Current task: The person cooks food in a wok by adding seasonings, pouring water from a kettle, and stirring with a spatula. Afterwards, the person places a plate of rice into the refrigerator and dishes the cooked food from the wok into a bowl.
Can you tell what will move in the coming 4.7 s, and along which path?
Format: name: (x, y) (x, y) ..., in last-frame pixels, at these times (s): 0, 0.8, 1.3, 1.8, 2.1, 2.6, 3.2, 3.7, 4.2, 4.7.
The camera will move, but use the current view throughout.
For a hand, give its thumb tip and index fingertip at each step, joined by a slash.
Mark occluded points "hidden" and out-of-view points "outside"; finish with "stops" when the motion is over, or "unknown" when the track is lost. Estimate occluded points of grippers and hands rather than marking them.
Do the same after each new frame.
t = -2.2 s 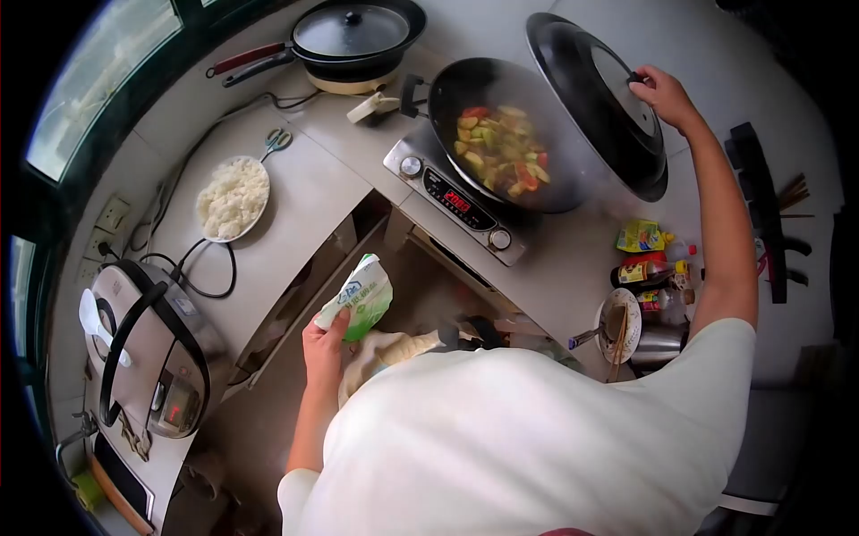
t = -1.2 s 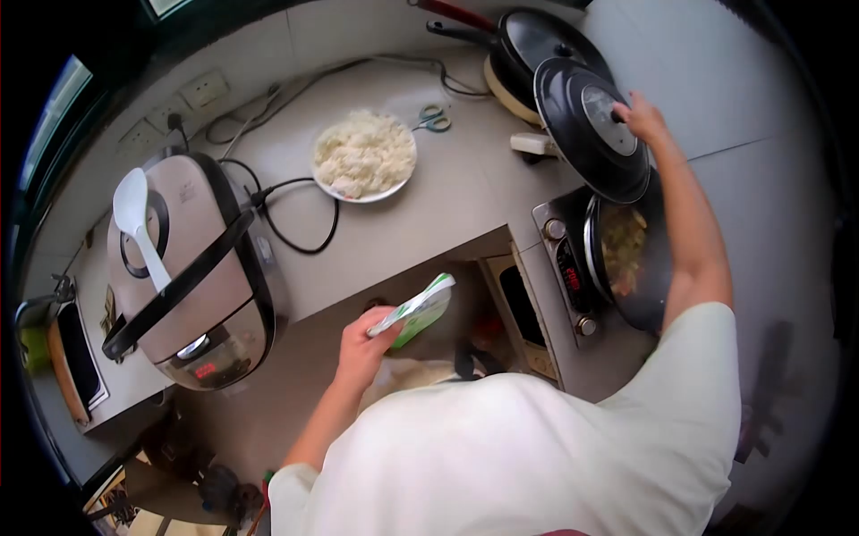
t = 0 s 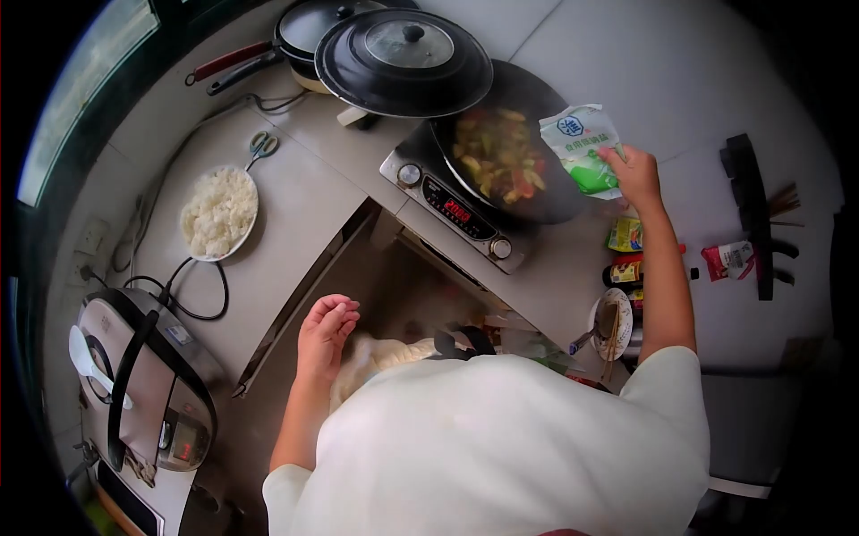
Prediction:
green and white salt bag: (582, 150) (584, 124) (586, 153) (593, 159) (580, 149) (594, 149) (611, 166) (668, 223) (617, 230) (592, 227)
right hand: (603, 150)/(608, 154) (597, 120)/(606, 127) (602, 153)/(610, 159) (607, 157)/(619, 161) (598, 150)/(605, 155) (608, 151)/(620, 160) (637, 177)/(630, 180) (687, 241)/(682, 234) (629, 236)/(623, 233) (654, 326)/(655, 321)

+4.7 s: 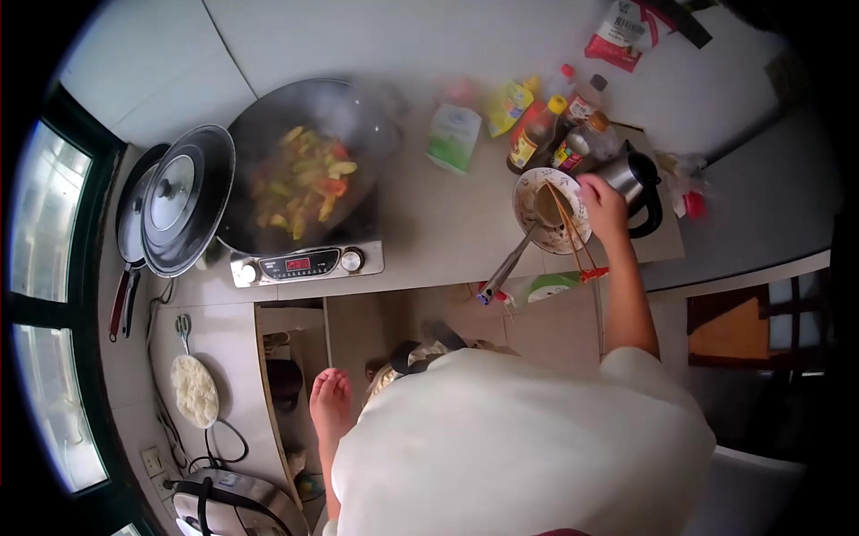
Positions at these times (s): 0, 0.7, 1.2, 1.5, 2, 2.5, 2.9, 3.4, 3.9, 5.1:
metal spatula with blue handle: (521, 248) (532, 239) (482, 214) (375, 136) (336, 153) (327, 209) (303, 190) (330, 126) (295, 191) (334, 163)
left hand: (331, 374)/(332, 373) (353, 342)/(358, 338) (352, 346)/(356, 341) (332, 377)/(334, 372) (304, 416)/(304, 412) (284, 398)/(286, 394) (279, 399)/(281, 395) (280, 406)/(281, 403) (279, 411)/(279, 407) (280, 403)/(281, 400)
right hand: (584, 186)/(581, 178) (540, 240)/(527, 245) (535, 290)/(511, 297) (425, 159)/(437, 163) (366, 152)/(386, 162) (414, 243)/(397, 213) (356, 207)/(351, 191) (371, 134)/(380, 141) (334, 197)/(348, 202) (409, 160)/(389, 142)

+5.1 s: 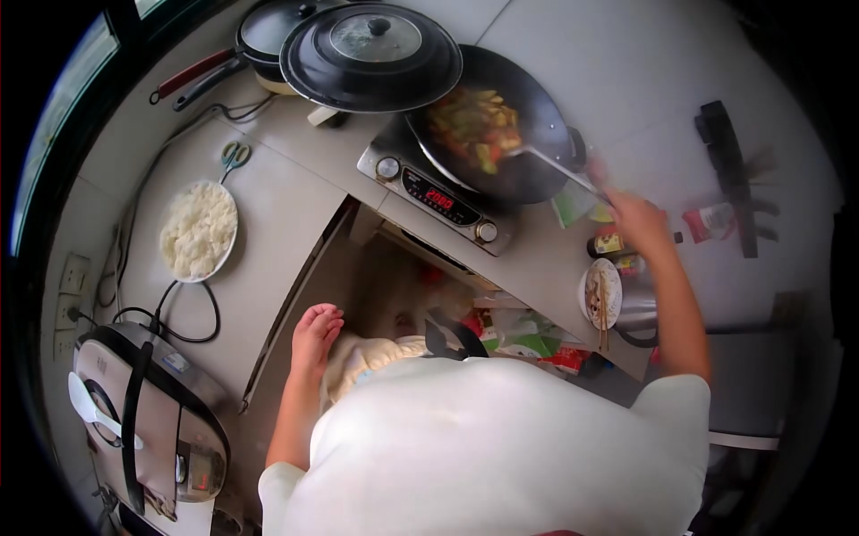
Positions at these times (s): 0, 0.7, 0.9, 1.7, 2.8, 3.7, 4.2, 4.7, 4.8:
metal spatula with blue handle: (554, 165) (542, 154) (534, 160) (509, 128) (557, 159) (523, 172) (534, 182) stops
left hand: (328, 311)/(331, 309) (326, 321)/(328, 318) (320, 316)/(323, 312) (320, 325)/(322, 321) (328, 314)/(331, 310) (334, 305)/(338, 303) (416, 322)/(420, 319) (591, 312)/(578, 307) (593, 308)/(581, 305)
right hand: (612, 213)/(607, 192) (571, 169)/(568, 181) (570, 181)/(563, 190) (576, 157)/(571, 145) (585, 176)/(576, 185) (563, 227)/(567, 210) (634, 263)/(638, 254) (608, 311)/(608, 310) (607, 311)/(606, 309)

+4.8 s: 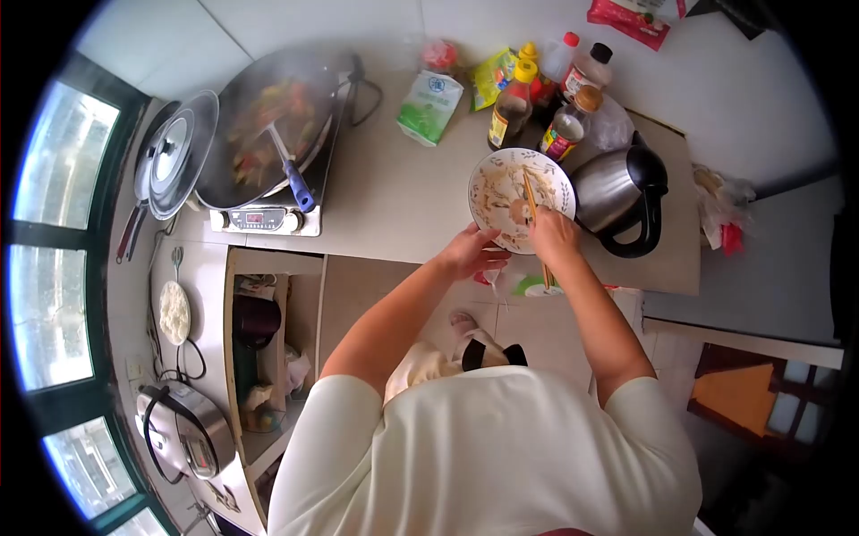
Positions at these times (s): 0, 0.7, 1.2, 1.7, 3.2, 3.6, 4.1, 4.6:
steel kettle with black handle: (619, 194) (619, 194) (617, 199) (646, 226) (329, 102) (369, 79) (648, 208) (653, 233)
left hand: (498, 229)/(497, 228) (455, 290)/(461, 287) (372, 390)/(377, 386) (385, 368)/(390, 366) (304, 314)/(308, 311) (309, 315)/(312, 313) (346, 322)/(351, 321) (370, 344)/(373, 343)
right hand: (539, 222)/(541, 218) (629, 235)/(627, 219) (655, 221)/(639, 224) (721, 250)/(701, 257) outside/(326, 9) outside (783, 257)/(747, 264) (720, 262)/(706, 264)

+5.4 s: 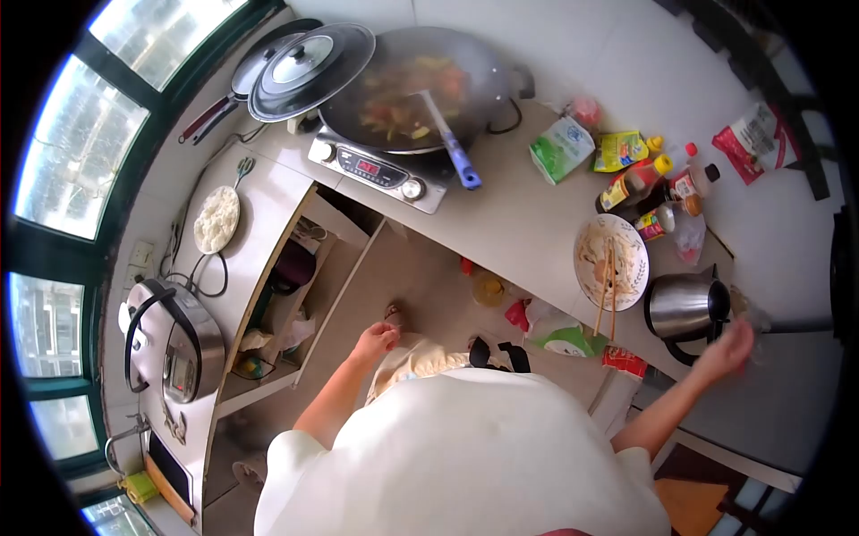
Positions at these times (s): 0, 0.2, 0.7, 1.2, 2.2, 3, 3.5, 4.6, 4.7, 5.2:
metal spatula with blue handle: (443, 129) (443, 129) (474, 96) (442, 112) (406, 58) (430, 65) (405, 87) (421, 99) (409, 117) (486, 63)
left hand: (396, 329)/(398, 331) (364, 308)/(366, 308) (301, 296)/(305, 295) (305, 293)/(308, 291) (313, 321)/(316, 320) (312, 294)/(316, 293) (310, 321)/(314, 320) (314, 314)/(317, 311) stops
right hand: (737, 322)/(744, 321) (509, 185)/(516, 154) (493, 125)/(511, 114) (463, 126)/(469, 129) (420, 31)/(414, 23) (462, 59)/(459, 42) (433, 107)/(425, 85) (478, 99)/(475, 80) (460, 110)/(457, 89) (523, 78)/(525, 87)

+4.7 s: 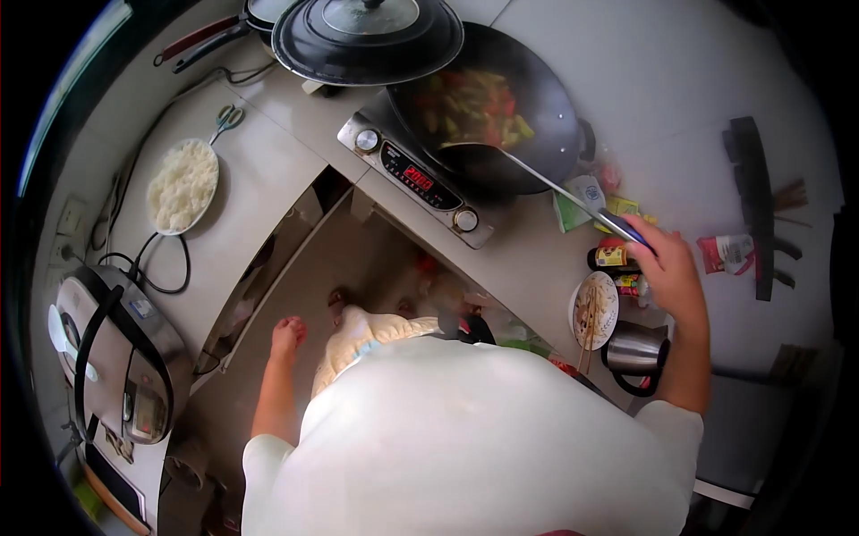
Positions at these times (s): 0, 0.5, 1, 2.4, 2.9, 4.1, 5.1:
metal spatula with blue handle: (548, 182) (580, 125) (538, 146) (538, 162) (518, 165) (584, 170) (548, 139)
left hand: (296, 322)/(299, 318) (292, 320)/(294, 317) (292, 331)/(294, 329) (298, 317)/(298, 312) (295, 319)/(298, 316) (298, 321)/(300, 320) (288, 342)/(291, 339)
right hand: (638, 242)/(634, 213) (622, 172)/(613, 174) (603, 202)/(591, 193) (595, 234)/(583, 225) (576, 242)/(576, 223) (662, 250)/(657, 220) (585, 164)/(577, 176)

